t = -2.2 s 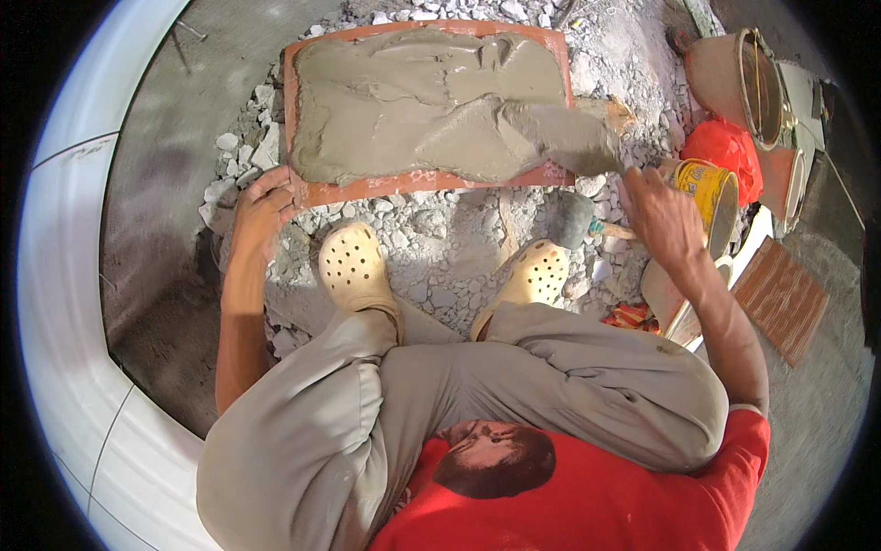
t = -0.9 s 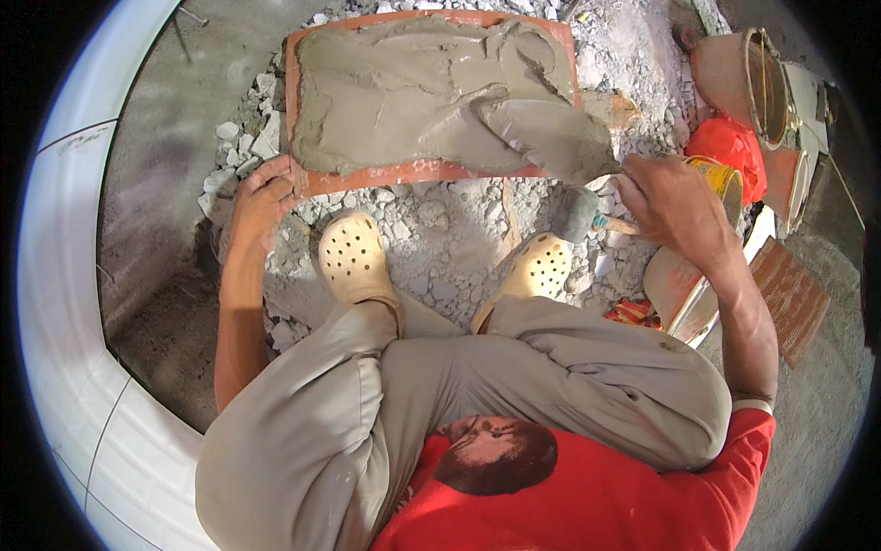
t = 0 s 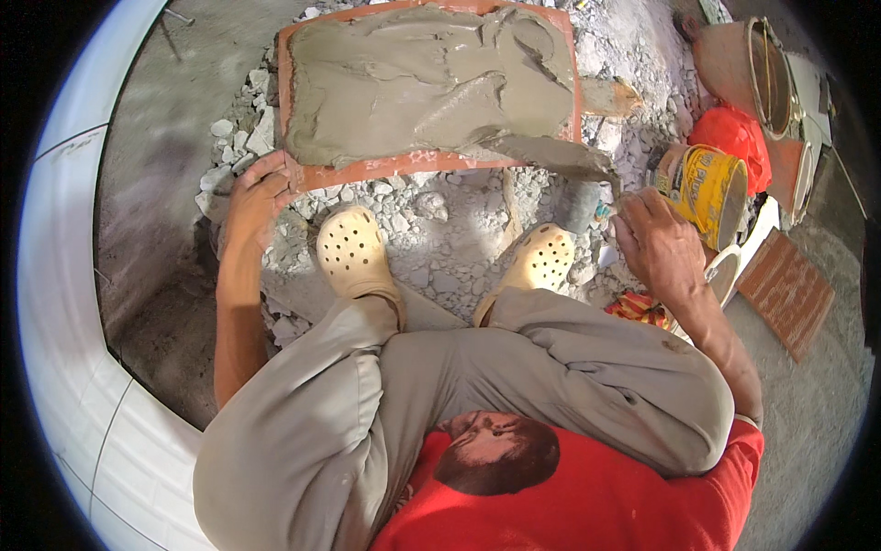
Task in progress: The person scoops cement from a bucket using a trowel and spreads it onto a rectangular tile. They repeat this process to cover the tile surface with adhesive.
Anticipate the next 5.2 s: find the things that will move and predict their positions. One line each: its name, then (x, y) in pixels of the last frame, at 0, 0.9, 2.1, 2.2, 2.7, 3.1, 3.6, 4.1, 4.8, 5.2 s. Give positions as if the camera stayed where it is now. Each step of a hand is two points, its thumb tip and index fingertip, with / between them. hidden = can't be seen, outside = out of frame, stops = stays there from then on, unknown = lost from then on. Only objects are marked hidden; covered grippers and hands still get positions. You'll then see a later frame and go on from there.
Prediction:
steel trowel with wooden handle: (567, 158) (610, 167) (516, 83) (482, 79) (430, 79) (396, 140) (393, 106) (415, 48) (527, 98) (536, 123)
left hand: (283, 170)/(284, 157) (282, 170)/(284, 156) (288, 175)/(294, 157) (287, 172)/(290, 154) (295, 171)/(300, 154) (294, 170)/(298, 155) (296, 171)/(301, 154) (294, 170)/(296, 154) (288, 170)/(290, 155) (280, 145)/(291, 154)
right hand: (623, 226)/(630, 210) (668, 207)/(670, 188) (566, 110)/(563, 137) (527, 106)/(529, 135) (500, 82)/(514, 105) (440, 131)/(460, 128) (479, 105)/(480, 90) (471, 54)/(488, 47) (594, 124)/(608, 127) (569, 198)/(563, 200)

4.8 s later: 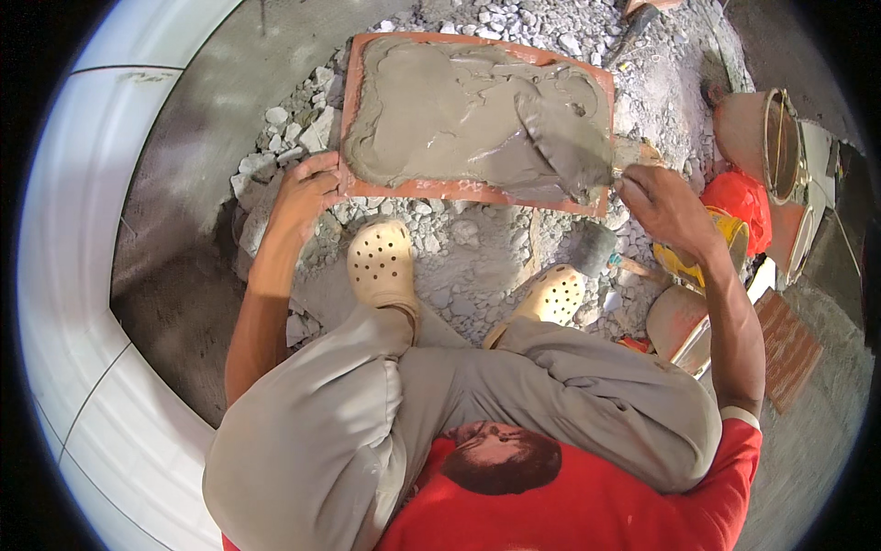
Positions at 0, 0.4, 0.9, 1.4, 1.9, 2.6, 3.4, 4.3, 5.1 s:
steel trowel with wooden handle: (569, 149) (571, 172) (548, 196) (564, 234) (487, 181) (508, 210) (772, 303) (785, 371) (807, 102)
pale pink cement bucket: (680, 328) (680, 328) (680, 328) (680, 328) (680, 328) (680, 328) (680, 328) (727, 380) (654, 138)
rectangular tile coated with mortar: (476, 120) (475, 120) (473, 121) (472, 117) (474, 118) (479, 118) (442, 126) (480, 117) (480, 117)
left hand: (335, 172)/(336, 158) (332, 146)/(336, 157) (324, 141)/(336, 151) (325, 141)/(335, 153) (323, 137)/(333, 146) (322, 142)/(331, 136) (303, 161)/(312, 165) (404, 192)/(394, 160) (682, 90)/outside
right hand: (623, 181)/(633, 185) (591, 243)/(584, 245) (554, 268)/(564, 265) (581, 314)/(594, 287) (505, 239)/(523, 217) (529, 271)/(534, 246) (741, 325)/(747, 324) (759, 404)/(764, 397) (758, 177)/(764, 146)

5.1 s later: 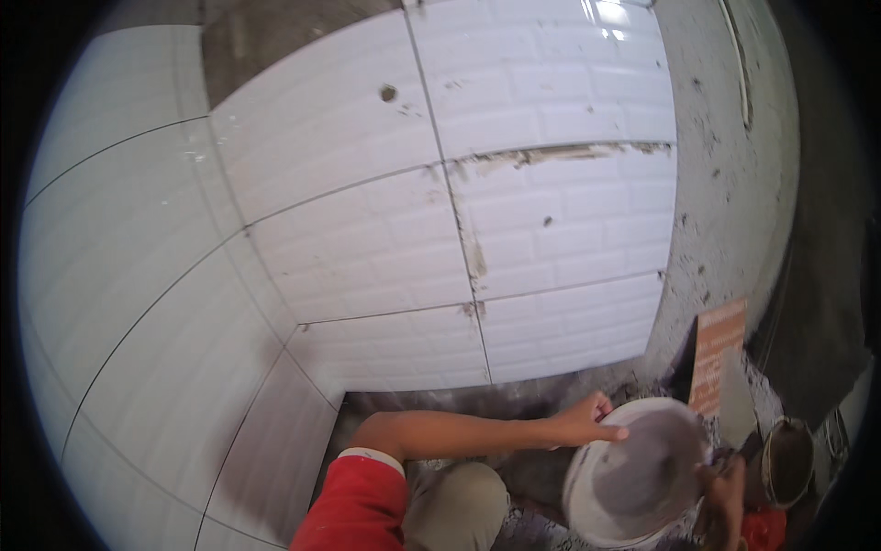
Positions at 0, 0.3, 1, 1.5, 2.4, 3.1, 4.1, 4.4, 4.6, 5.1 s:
steel trowel with wooden handle: (734, 410) (660, 394) (569, 459) (453, 459) (493, 476) (566, 474) (586, 445) (608, 479) (581, 485) (634, 489)
pale pink cement bucket: (639, 471) (567, 461) (447, 481) (426, 488) (426, 485) (421, 486) (417, 485) (417, 485) (421, 484) (432, 487)
left hand: (624, 435)/(607, 413) (559, 417)/(544, 412) (425, 438)/(414, 437) (411, 452)/(401, 451) (399, 447)/(388, 454) (398, 446)/(386, 453) (396, 445)/(386, 450) (400, 443)/(389, 449) (409, 445)/(395, 450) (415, 448)/(407, 452)
right hand: (701, 472)/(712, 456) (649, 448)/(649, 443) (583, 483)/(597, 473) (489, 478)/(493, 472) (529, 480)/(544, 487) (594, 481)/(606, 491) (609, 456)/(622, 459) (636, 488)/(645, 498) (617, 496)/(626, 493) (664, 498)/(675, 503)

